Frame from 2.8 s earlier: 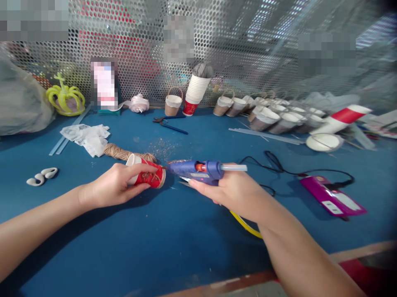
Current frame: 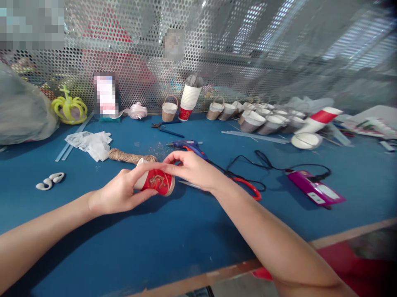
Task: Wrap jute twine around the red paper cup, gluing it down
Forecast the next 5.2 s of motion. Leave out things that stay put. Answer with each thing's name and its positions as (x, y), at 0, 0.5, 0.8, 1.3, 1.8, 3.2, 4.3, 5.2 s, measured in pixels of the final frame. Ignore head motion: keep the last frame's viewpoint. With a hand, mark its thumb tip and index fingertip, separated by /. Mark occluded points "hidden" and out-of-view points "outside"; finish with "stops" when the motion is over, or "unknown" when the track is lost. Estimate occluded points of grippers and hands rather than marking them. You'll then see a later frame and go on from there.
red paper cup with gold pattern: (156, 180) (157, 181) (159, 188) (160, 185) (161, 188) (151, 178) (154, 181) (151, 168)
bundle of jute twine: (131, 158) (131, 158) (131, 158) (131, 158) (137, 162) (155, 157) (144, 158) (157, 153)
left hand: (153, 189)/(164, 167) (154, 191)/(164, 166) (155, 199)/(172, 175) (153, 196)/(167, 170) (156, 199)/(170, 173) (154, 177)/(158, 159) (151, 190)/(163, 172) (150, 179)/(153, 154)
right hand: (159, 167)/(162, 167) (163, 165)/(168, 167) (160, 176)/(161, 176) (165, 166)/(165, 167) (163, 158)/(155, 162) (170, 154)/(169, 147) (161, 166)/(161, 160) (167, 174)/(173, 173)

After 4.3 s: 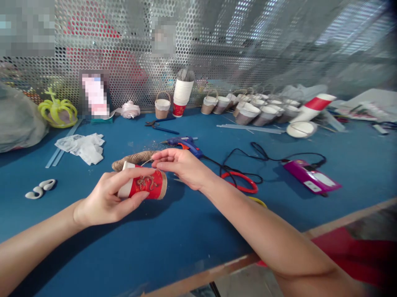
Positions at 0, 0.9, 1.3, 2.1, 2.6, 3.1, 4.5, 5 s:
red paper cup with gold pattern: (145, 182) (142, 169) (150, 199) (136, 176) (138, 180) (129, 162) (146, 194) (147, 196)
bundle of jute twine: (133, 159) (145, 153) (139, 160) (117, 131) (110, 129) (104, 129) (102, 145) (117, 119)
crumpled white cloth: (81, 147) (81, 147) (81, 147) (81, 147) (81, 147) (81, 147) (66, 138) (79, 150)
left hand: (143, 192)/(154, 172) (141, 180)/(142, 154) (149, 188)/(154, 186) (137, 167)/(141, 164) (137, 168)/(141, 167) (126, 152)/(132, 151) (149, 187)/(154, 185) (148, 188)/(154, 185)
right hand: (153, 166)/(153, 160) (158, 174)/(166, 173) (166, 167)/(169, 169) (139, 106)/(137, 120) (122, 131)/(119, 129) (115, 67)/(113, 67) (41, 106)/(48, 112) (120, 122)/(121, 116)

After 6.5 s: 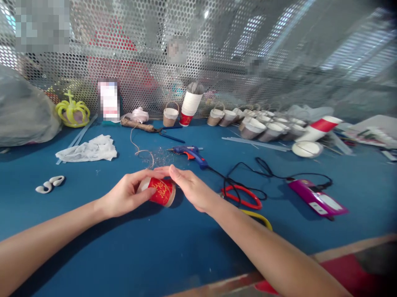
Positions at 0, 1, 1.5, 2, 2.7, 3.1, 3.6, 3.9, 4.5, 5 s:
red paper cup with gold pattern: (158, 191) (149, 180) (148, 178) (148, 178) (148, 178) (148, 178) (149, 179) stops
blue hot glue gun: (191, 153) (189, 149) (194, 160) (193, 170) (194, 178) (192, 179) (193, 174) stops
left hand: (155, 189)/(164, 179) (145, 184)/(152, 175) (149, 177)/(149, 172) (149, 176)/(149, 172) (149, 175)/(149, 170) (149, 175)/(149, 170) (148, 178)/(150, 170) (148, 180)/(151, 172) (148, 182)/(152, 173) (148, 183)/(153, 173)
right hand: (169, 165)/(151, 174) (189, 154)/(190, 149) (188, 175)/(189, 179) (188, 182)/(201, 191) (192, 187)/(200, 195) (192, 187)/(198, 194) (191, 184)/(196, 192) (189, 182)/(191, 187) (189, 181)/(196, 188) (191, 182)/(192, 187)

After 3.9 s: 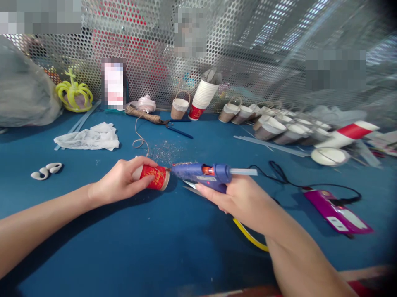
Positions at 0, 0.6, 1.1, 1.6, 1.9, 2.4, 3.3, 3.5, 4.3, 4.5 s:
blue hot glue gun: (205, 173) (203, 172) (205, 174) (207, 176) (208, 177) (208, 180) (208, 185) (207, 187) stops
right hand: (198, 183)/(200, 188) (198, 182)/(206, 191) (200, 184)/(201, 189) (204, 186)/(205, 193) (204, 188)/(209, 197) (205, 190)/(218, 204) (205, 193)/(222, 211) (204, 195)/(219, 211) (203, 197)/(215, 207) (203, 197)/(215, 208)

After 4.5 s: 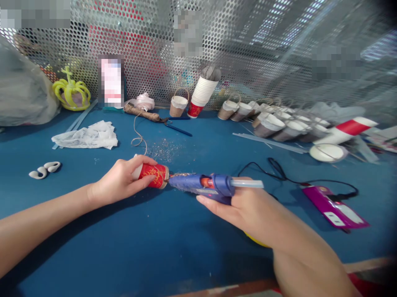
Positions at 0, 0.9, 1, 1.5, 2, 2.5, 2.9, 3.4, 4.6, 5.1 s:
blue hot glue gun: (204, 184) (207, 172) (206, 171) (204, 170) (204, 169) (208, 171) (206, 170) (209, 172) (207, 172) (209, 179)
left hand: (151, 175)/(153, 165) (150, 182)/(158, 172) (150, 182)/(158, 172) (152, 185)/(158, 176) (151, 186)/(158, 177) (151, 186)/(158, 177) (151, 186)/(159, 177) (151, 185)/(157, 175) (151, 184)/(158, 173) (150, 179)/(155, 168)
right hand: (202, 194)/(214, 204) (202, 184)/(200, 187) (201, 184)/(199, 186) (199, 180)/(204, 188) (198, 182)/(207, 189) (199, 184)/(208, 189) (198, 183)/(206, 190) (200, 185)/(205, 189) (199, 183)/(211, 192) (203, 189)/(212, 197)

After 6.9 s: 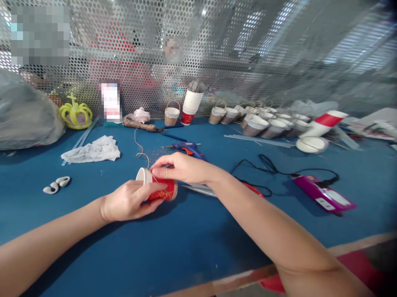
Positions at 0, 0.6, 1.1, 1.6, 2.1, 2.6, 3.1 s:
left hand: (159, 198)/(164, 189) (159, 197)/(166, 185) (158, 189)/(160, 177) (162, 186)/(161, 175) (158, 194)/(161, 180) (159, 197)/(165, 184) (159, 199)/(165, 186)
right hand: (156, 169)/(156, 172) (165, 169)/(166, 169) (178, 157)/(176, 155) (177, 157)/(174, 155) (175, 161)/(172, 160) (172, 166)/(168, 164) (168, 171)/(166, 169)

